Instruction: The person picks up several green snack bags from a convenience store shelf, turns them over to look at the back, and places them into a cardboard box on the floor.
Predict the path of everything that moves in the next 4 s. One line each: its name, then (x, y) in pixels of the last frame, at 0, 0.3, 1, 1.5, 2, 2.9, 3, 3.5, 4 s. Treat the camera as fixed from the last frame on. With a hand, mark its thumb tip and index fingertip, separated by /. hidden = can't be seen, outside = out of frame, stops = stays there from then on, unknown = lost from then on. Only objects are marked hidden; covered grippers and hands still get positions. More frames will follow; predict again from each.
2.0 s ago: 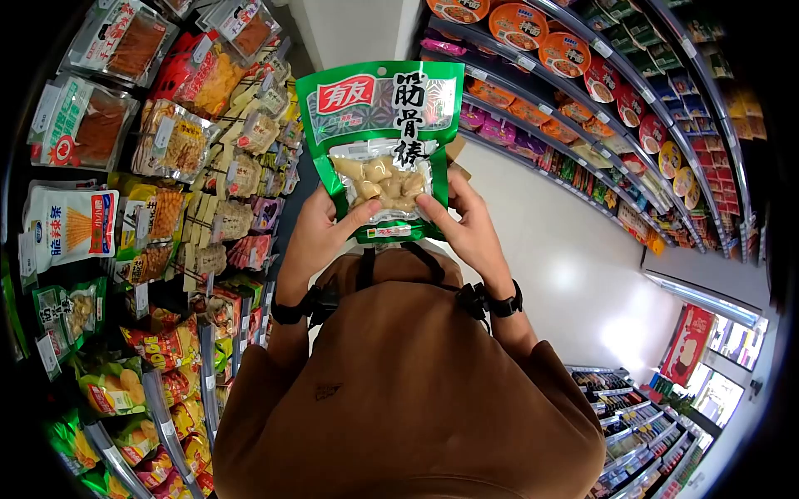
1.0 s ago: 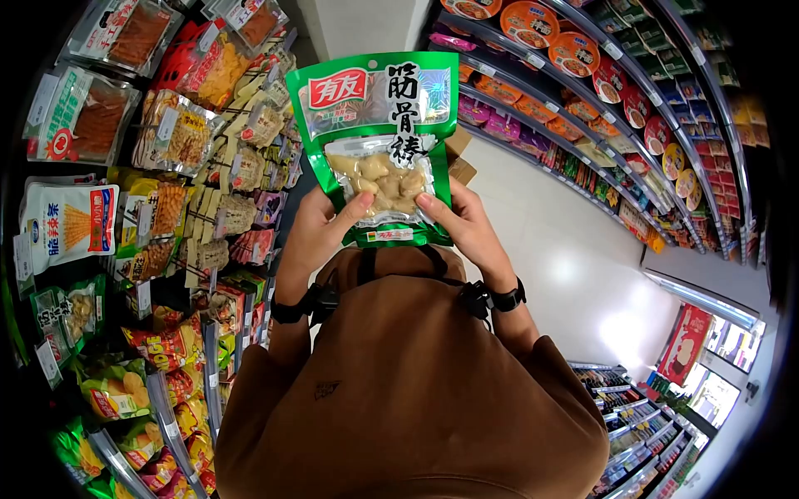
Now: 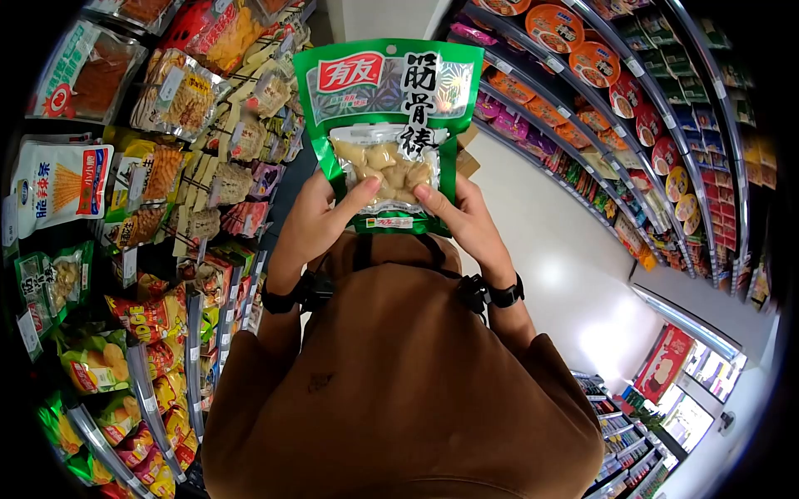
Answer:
green snack bag: (390, 136) (388, 137) (375, 142) (377, 147) (377, 154) (376, 156) (378, 157) (386, 158) (373, 137)
left hand: (374, 179)/(378, 165) (377, 188)/(377, 161) (362, 190)/(368, 170) (362, 194)/(369, 169) (365, 200)/(371, 178) (361, 199)/(367, 181) (372, 208)/(374, 182) (379, 212)/(379, 182) (377, 186)/(369, 156)
right hand: (417, 187)/(407, 174) (419, 182)/(409, 172) (408, 188)/(399, 176) (405, 202)/(403, 170) (402, 212)/(402, 174) (399, 217)/(399, 181) (398, 219)/(400, 183) (408, 215)/(413, 181) (426, 225)/(446, 168)

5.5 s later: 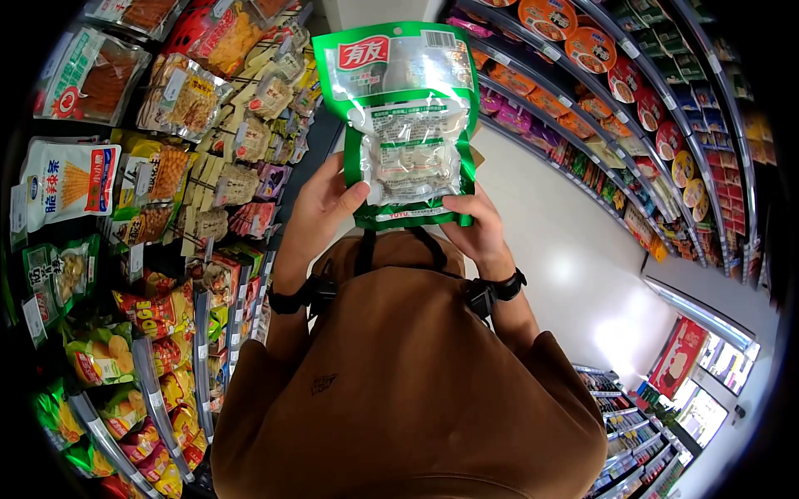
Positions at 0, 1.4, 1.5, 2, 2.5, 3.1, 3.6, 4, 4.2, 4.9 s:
green snack bag: (402, 125) (398, 147) (403, 149) (402, 155) (392, 147) (379, 129) (408, 132) (436, 148) (459, 130) (422, 141)
left hand: (365, 182)/(369, 149) (366, 185)/(372, 181) (369, 182)/(378, 179) (370, 180)/(384, 176) (364, 169)/(376, 166) (375, 144)/(381, 138) (414, 165)/(416, 134) (417, 181)/(428, 161) (407, 169)/(416, 158) (431, 180)/(436, 173)
right hand: (450, 199)/(431, 150) (432, 192)/(413, 168) (436, 194)/(417, 170) (431, 200)/(415, 181) (420, 184)/(406, 167) (457, 150)/(452, 133) (427, 176)/(442, 131) (447, 171)/(448, 149) (477, 150)/(474, 131) (459, 163)/(448, 156)

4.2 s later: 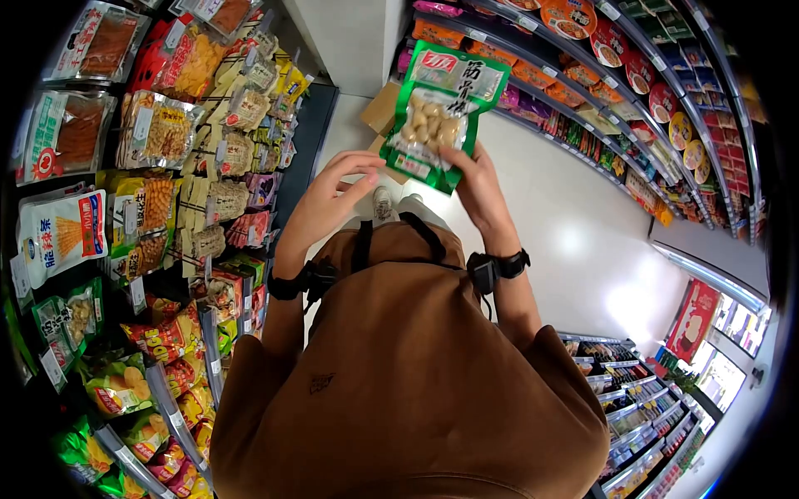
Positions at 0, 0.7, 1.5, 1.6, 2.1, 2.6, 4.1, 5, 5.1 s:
green snack bag: (439, 116) (405, 131) (405, 131) (405, 131) hidden hidden hidden hidden hidden
green snack bag: (70, 319) (70, 319) (70, 319) (70, 319) (70, 319) (70, 319) (76, 327) (83, 355) (84, 357)
left hand: (373, 175)/(382, 160) (401, 181)/(408, 172) (348, 168)/(349, 156) (323, 181)/(323, 165) (195, 253)/(197, 240) (152, 319)/(152, 311) (119, 344)/(116, 334) (134, 370)/(125, 363) (135, 377)/(125, 369)
right hand: (446, 143)/(443, 121) (432, 157)/(422, 149) (352, 152)/(346, 163) (328, 163)/(325, 174) (197, 237)/(203, 241) (142, 301)/(134, 297) (97, 304)/(100, 299) (98, 337)/(100, 338) (101, 336)/(105, 337)

